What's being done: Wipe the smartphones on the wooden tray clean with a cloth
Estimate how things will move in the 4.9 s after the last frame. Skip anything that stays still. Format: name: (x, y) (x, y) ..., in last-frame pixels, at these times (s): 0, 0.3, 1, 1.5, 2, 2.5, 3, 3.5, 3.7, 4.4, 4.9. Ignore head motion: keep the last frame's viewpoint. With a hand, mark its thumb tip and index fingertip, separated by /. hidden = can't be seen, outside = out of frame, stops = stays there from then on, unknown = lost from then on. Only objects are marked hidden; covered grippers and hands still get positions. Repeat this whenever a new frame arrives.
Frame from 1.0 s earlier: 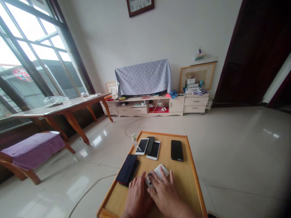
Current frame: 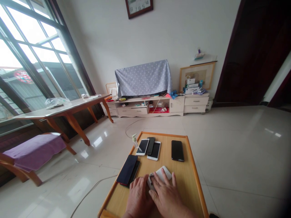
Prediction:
small grey-white wiping cloth: (151, 176) (157, 172) (153, 182) (154, 182) (154, 183) (154, 184) (156, 184) (159, 181) (158, 183) (166, 175) (161, 180)
right hand: (151, 189)/(150, 175) (154, 186)/(155, 173) (152, 195)/(151, 183) (153, 196)/(152, 184) (153, 198)/(152, 187) (153, 201)/(152, 188) (155, 199)/(155, 187) (158, 196)/(157, 184) (158, 196)/(157, 185) (163, 187)/(163, 179) (160, 193)/(159, 184)

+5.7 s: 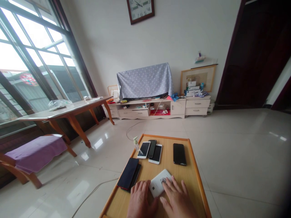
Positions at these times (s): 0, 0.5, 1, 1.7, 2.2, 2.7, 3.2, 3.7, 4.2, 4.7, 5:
small grey-white wiping cloth: (163, 181) (164, 177) (164, 175) (157, 180) (157, 180) (159, 177) (159, 177) (159, 177) (159, 178) (157, 180) (154, 184)
right hand: (162, 198)/(161, 184) (161, 190)/(161, 180) (162, 186)/(162, 176) (156, 196)/(156, 182) (155, 194)/(155, 182) (157, 193)/(156, 180) (156, 192)/(156, 180) (156, 192)/(156, 180) (155, 192)/(155, 181) (154, 195)/(154, 182) (152, 199)/(152, 185)

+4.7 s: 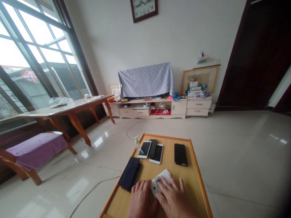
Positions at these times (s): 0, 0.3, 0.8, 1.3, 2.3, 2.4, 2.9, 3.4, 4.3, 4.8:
small grey-white wiping cloth: (159, 180) (156, 184) (158, 180) (155, 183) (155, 181) (154, 182) (156, 179) (158, 176) (172, 174) (166, 183)
left hand: (155, 198)/(153, 185) (154, 200)/(153, 185) (155, 199)/(153, 185) (154, 199)/(153, 185) (154, 199)/(153, 184) (153, 200)/(154, 185) (155, 197)/(154, 183) (157, 196)/(155, 183) (156, 196)/(157, 182) (159, 193)/(158, 176)
right hand: (156, 195)/(155, 182) (154, 200)/(153, 185) (155, 197)/(155, 183) (154, 200)/(153, 186) (155, 197)/(154, 183) (155, 198)/(152, 184) (157, 192)/(155, 180) (159, 186)/(157, 176) (171, 180)/(169, 175) (169, 193)/(163, 185)

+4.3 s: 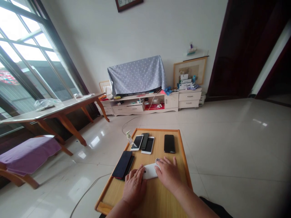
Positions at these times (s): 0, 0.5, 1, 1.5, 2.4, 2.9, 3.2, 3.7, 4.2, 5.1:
white smartphone with white back cover: (152, 171) (154, 170) (153, 170) (152, 170) (147, 173) (145, 174) (142, 177) (143, 179) (144, 178) (145, 177)
small grey-white wiping cloth: (158, 160) (152, 169) (147, 171) (143, 171) (153, 164) (144, 172) (144, 173) (151, 173) (153, 171) (155, 172)
left hand: (144, 181)/(145, 169) (147, 178)/(146, 164) (145, 178)/(143, 162) (143, 180)/(142, 161) (141, 182)/(141, 166) (140, 183)/(139, 168) (137, 185)/(137, 171) (139, 187)/(137, 171) (141, 187)/(138, 172) (140, 187)/(139, 176)
right hand: (157, 166)/(155, 162) (153, 176)/(150, 171) (147, 176)/(145, 177) (144, 176)/(141, 173) (152, 173)/(152, 165) (142, 182)/(144, 173) (142, 184)/(144, 174) (148, 184)/(151, 173) (151, 182)/(153, 172) (151, 184)/(154, 173)

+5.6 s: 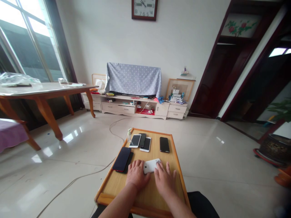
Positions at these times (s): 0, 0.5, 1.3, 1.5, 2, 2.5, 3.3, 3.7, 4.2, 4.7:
small grey-white wiping cloth: (158, 162) (157, 161) (152, 164) (155, 160) (156, 157) (156, 157) (148, 167) (156, 163) stops
right hand: (155, 170)/(155, 164) (155, 168)/(154, 163) (152, 169)/(149, 164) (154, 165)/(152, 160) (155, 163)/(154, 157) (156, 163)/(154, 158) (149, 170)/(146, 167) (155, 168)/(153, 164) stops

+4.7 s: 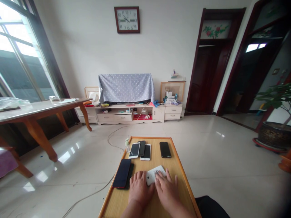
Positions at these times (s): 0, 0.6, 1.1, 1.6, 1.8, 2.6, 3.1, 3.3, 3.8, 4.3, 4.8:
small grey-white wiping cloth: (157, 173) (150, 178) (149, 175) (148, 173) (154, 166) (151, 170) (153, 172) (153, 173) (151, 176) (149, 179) (151, 179)
right hand: (157, 180)/(154, 175) (152, 182)/(149, 178) (150, 180)/(147, 175) (150, 175)/(147, 172) (156, 170)/(153, 167) (153, 176)/(150, 170) (153, 178)/(150, 172) (155, 178)/(152, 173) (154, 181)/(150, 177) (153, 184)/(149, 181) (153, 184)/(149, 181)

